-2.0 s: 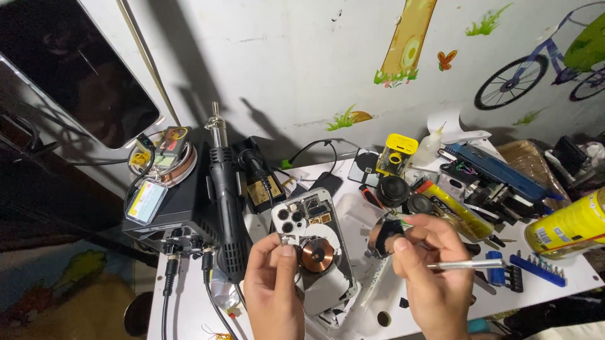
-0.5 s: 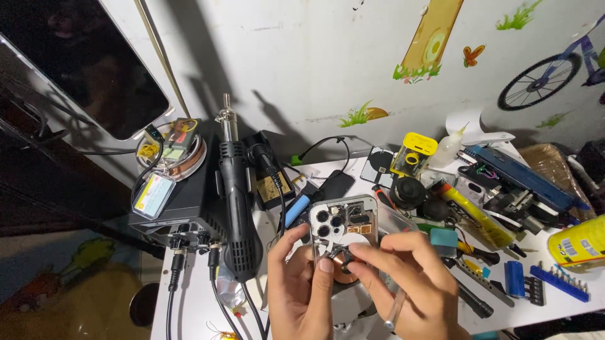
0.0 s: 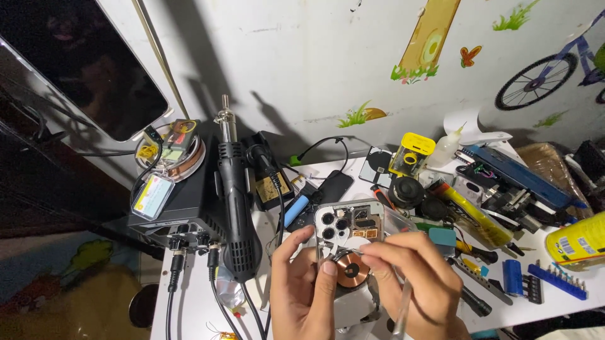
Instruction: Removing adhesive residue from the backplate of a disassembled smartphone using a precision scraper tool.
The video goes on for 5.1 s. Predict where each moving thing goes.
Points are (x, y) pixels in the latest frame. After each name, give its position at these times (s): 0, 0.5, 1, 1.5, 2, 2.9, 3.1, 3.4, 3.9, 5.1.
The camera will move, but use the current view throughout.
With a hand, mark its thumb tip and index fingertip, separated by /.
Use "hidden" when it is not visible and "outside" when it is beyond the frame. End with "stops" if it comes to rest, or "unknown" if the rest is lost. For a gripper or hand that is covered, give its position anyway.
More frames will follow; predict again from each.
white smartphone with exposed copper coil: (351, 264) (349, 269) (355, 269) (356, 271) (358, 270) (357, 275) (351, 273) (350, 272) (348, 273) (339, 279)
silver precision scraper: (404, 307) (430, 287) (443, 300) (450, 302) (447, 303) (454, 275) (429, 257) (433, 249) (423, 241) (435, 251)
left hand: (330, 262)/(312, 229) (325, 259)/(304, 224) (345, 270)/(311, 221) (369, 279)/(349, 240) (365, 275)/(351, 239) (340, 255)/(344, 239) (335, 251)/(337, 239) (332, 249)/(330, 239) (331, 249)/(339, 238) (328, 253)/(328, 238)
right hand: (369, 253)/(365, 246) (386, 258)/(387, 229) (386, 264)/(373, 241) (390, 265)/(377, 243) (389, 266)/(379, 242) (425, 262)/(417, 254) (405, 248)/(400, 248) (406, 239)/(400, 239) (403, 240)/(399, 241) (423, 247)/(414, 255)

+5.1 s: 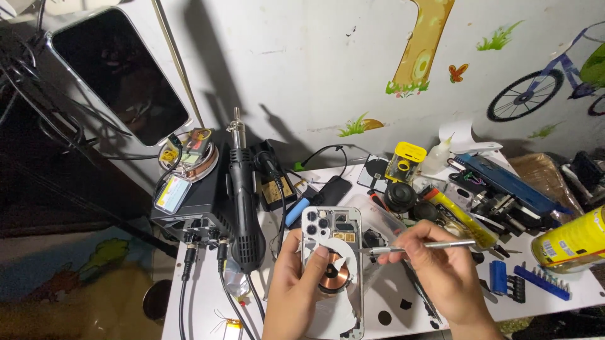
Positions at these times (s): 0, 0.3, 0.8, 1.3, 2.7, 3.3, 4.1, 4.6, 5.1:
white smartphone with exposed copper coil: (333, 270) (335, 273) (336, 273) (335, 272) (324, 259) (320, 256) (314, 245) (317, 247) (321, 251)
silver precision scraper: (418, 246) (416, 242) (407, 235) (404, 234) (385, 308) (388, 306) (376, 289) (390, 284) (397, 299)
left hand: (323, 246)/(324, 234) (326, 250)/(325, 238) (305, 244)/(306, 230) (304, 242)/(305, 228) (295, 248)/(283, 234) (293, 241)/(295, 227) (310, 242)/(283, 219) (320, 243)/(280, 221) (334, 244)/(290, 217)
right hand: (407, 243)/(400, 250) (404, 238)/(396, 244) (401, 228)/(393, 237) (402, 224)/(391, 236) (376, 297)/(373, 294) (373, 290)/(371, 285) (361, 280)/(359, 273) (371, 277)/(366, 270) (375, 282)/(372, 276)

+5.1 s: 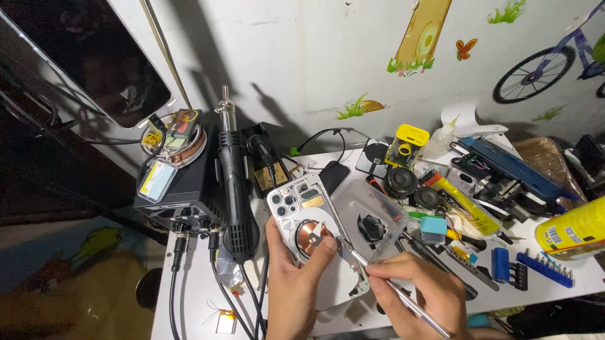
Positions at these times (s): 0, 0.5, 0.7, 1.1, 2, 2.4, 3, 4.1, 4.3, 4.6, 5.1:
white smartphone with exposed copper coil: (318, 242) (321, 245) (323, 245) (324, 243) (329, 237) (332, 242) (334, 240) (337, 253) (338, 256) (343, 217) (339, 198)
silver precision scraper: (397, 293) (401, 292) (397, 284) (396, 275) (404, 255) (404, 252) (411, 255) (422, 219) (406, 211) (429, 186) (429, 200)
left hand: (331, 235)/(285, 206) (344, 247)/(303, 207) (343, 252)/(301, 204) (341, 250)/(303, 202) (342, 244)/(289, 208) (353, 249)/(297, 207) (356, 242)/(308, 200) (358, 258)/(324, 204) (360, 262)/(328, 206) (289, 231)/(306, 201) (310, 231)/(294, 202)
right hand: (374, 275)/(371, 268) (390, 283)/(379, 278) (387, 282)/(382, 276) (385, 288)/(378, 272) (378, 250)/(373, 247) (390, 244)/(390, 230) (392, 244)/(392, 232) (401, 211)/(381, 194) (370, 205)/(356, 193) (394, 180)/(390, 169) (405, 193)/(399, 186)

